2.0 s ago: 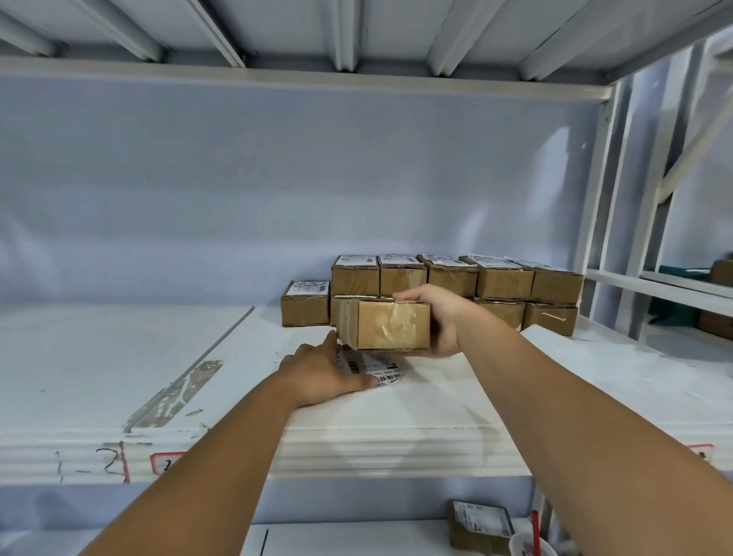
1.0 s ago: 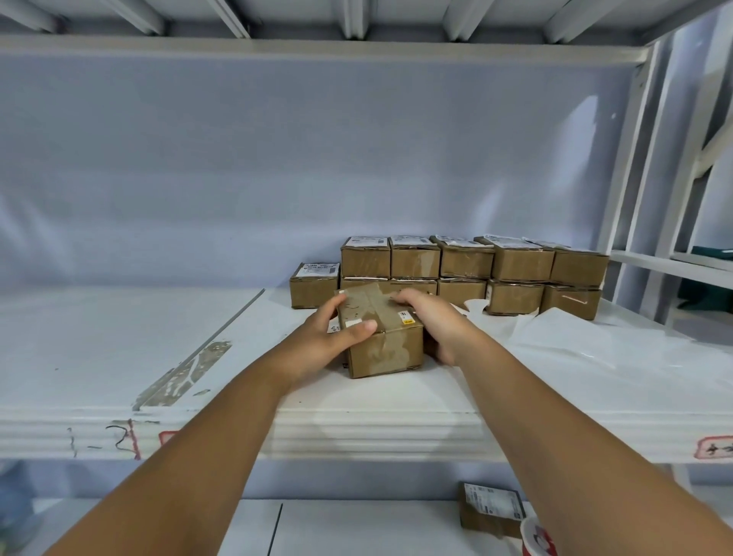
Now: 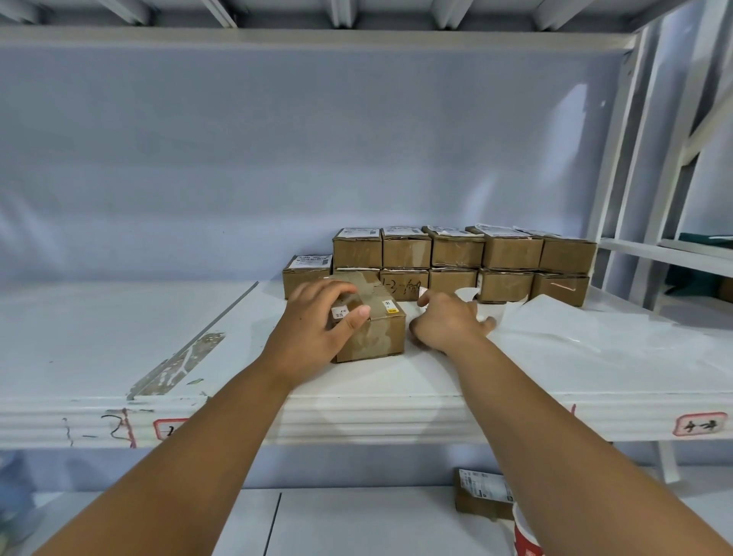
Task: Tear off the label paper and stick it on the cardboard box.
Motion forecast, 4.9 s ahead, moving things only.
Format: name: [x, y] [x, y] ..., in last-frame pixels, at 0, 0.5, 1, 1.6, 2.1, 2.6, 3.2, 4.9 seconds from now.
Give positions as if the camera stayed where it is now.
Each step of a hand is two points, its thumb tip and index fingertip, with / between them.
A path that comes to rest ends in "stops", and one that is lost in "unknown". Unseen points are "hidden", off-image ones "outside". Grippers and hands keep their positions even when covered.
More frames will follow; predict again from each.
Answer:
white printed shipping label: hidden [420, 285] [412, 224] [470, 216] [452, 207] [425, 252] [418, 251] hidden
white label backing paper: hidden hidden hidden hidden hidden [400, 252] [381, 249] [584, 268]
left hand: [365, 306]/[358, 287] [352, 294]/[349, 293] [400, 228]/[403, 241] [433, 225]/[435, 245] [429, 231]/[432, 254] [388, 227]/[398, 235] [357, 231]/[362, 232] [556, 254]/[558, 252]
right hand: [421, 327]/[417, 306] [434, 289]/[425, 282] [423, 250]/[418, 242] [435, 241]/[425, 240] [433, 244]/[427, 246] [446, 250]/[438, 250] [445, 253]/[437, 254] unknown

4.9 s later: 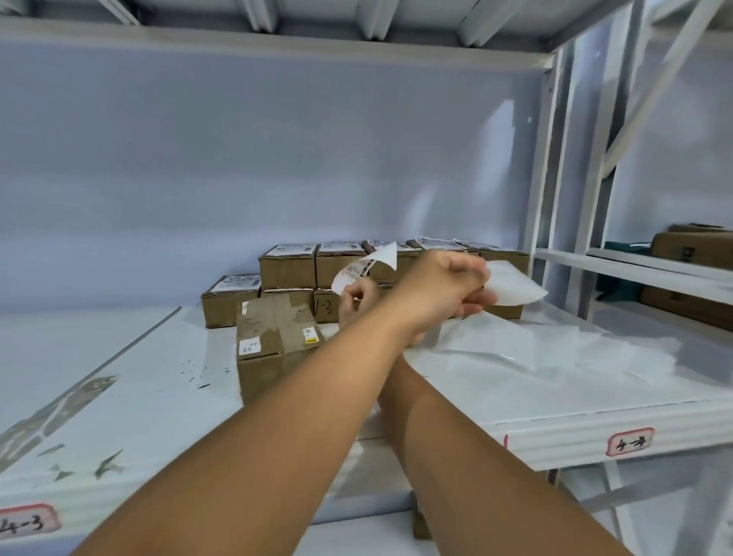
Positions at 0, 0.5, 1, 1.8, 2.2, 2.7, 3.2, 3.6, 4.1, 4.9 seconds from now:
white printed shipping label: hidden hidden [381, 248] [289, 241] [282, 279] [280, 287] [280, 290] [276, 297] [273, 299] [271, 302]
white label backing paper: [512, 283] [480, 336] [465, 333] stops
left hand: [482, 270]/[487, 267] [462, 325]/[460, 346] [364, 242]/[375, 243] [267, 261]/[279, 251] [263, 303]/[266, 273] [268, 324]/[271, 286] [263, 318]/[268, 287] [266, 330]/[266, 287] [262, 331]/[261, 290] [260, 331]/[259, 291]

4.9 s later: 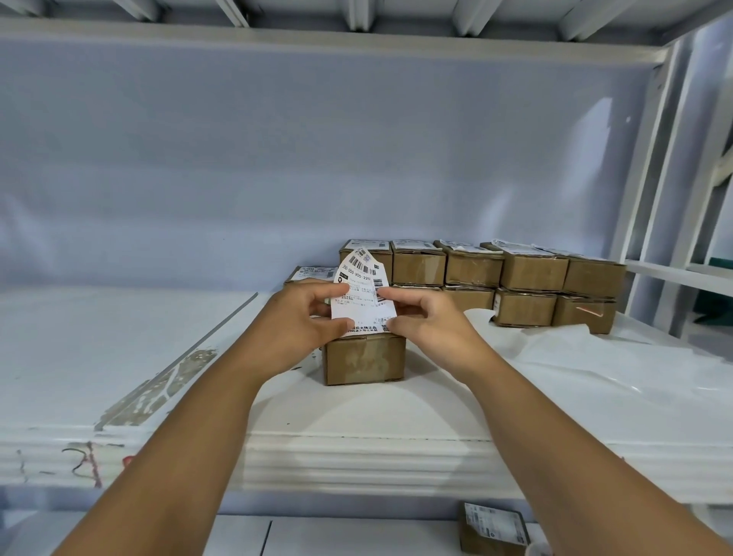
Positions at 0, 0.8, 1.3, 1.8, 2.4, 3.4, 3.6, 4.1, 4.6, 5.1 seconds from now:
small taped cardboard box: [364, 347] [364, 347] [364, 347] [364, 347] [366, 341] [362, 326] [368, 325] [376, 326] [377, 331] [398, 290]
white printed shipping label: [362, 293] [359, 302] [362, 305] [362, 313] [364, 315] [361, 306] [368, 307] [377, 307] [377, 312] [376, 299]
left hand: [353, 321]/[351, 282] [350, 317]/[355, 311] [351, 318]/[362, 310] [336, 304]/[347, 295] [339, 303]/[345, 288] [340, 299]/[342, 267] [329, 277]/[325, 256] [338, 290]/[346, 282] [352, 302]/[351, 289] [336, 280]/[351, 290]
right hand: [386, 323]/[376, 290] [384, 321]/[365, 308] [385, 317]/[368, 303] [380, 306]/[370, 308] [375, 309]/[362, 295] [366, 293]/[376, 264] [371, 295]/[379, 264] [377, 297]/[373, 272] [377, 302]/[365, 271] [412, 271]/[384, 271]

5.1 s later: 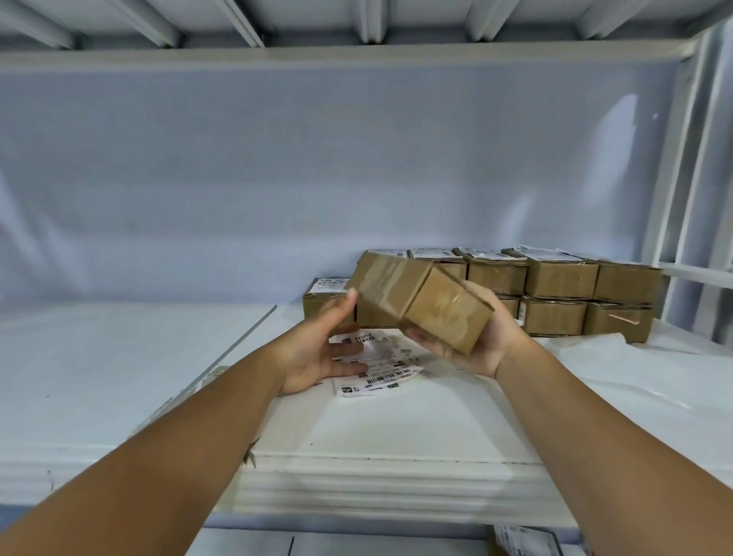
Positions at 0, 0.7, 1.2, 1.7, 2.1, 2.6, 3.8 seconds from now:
small taped cardboard box: [419, 302] [395, 309] [371, 285] [356, 266] [316, 250] [327, 275] [332, 271]
white printed shipping label: [397, 310] [395, 292] [372, 273] [353, 250] [317, 232] [329, 259] [333, 254]
left hand: [356, 293]/[371, 302] [376, 312]/[342, 270] [373, 311]/[355, 257] [363, 295]/[329, 249] [310, 255]/[301, 237] [319, 275]/[306, 266] [322, 301]/[319, 288]
right hand: [436, 282]/[405, 282] [406, 282]/[409, 267] [395, 307]/[388, 268] [376, 268]/[382, 251] [330, 265]/[343, 238] [352, 290]/[347, 288] [350, 304]/[350, 285]

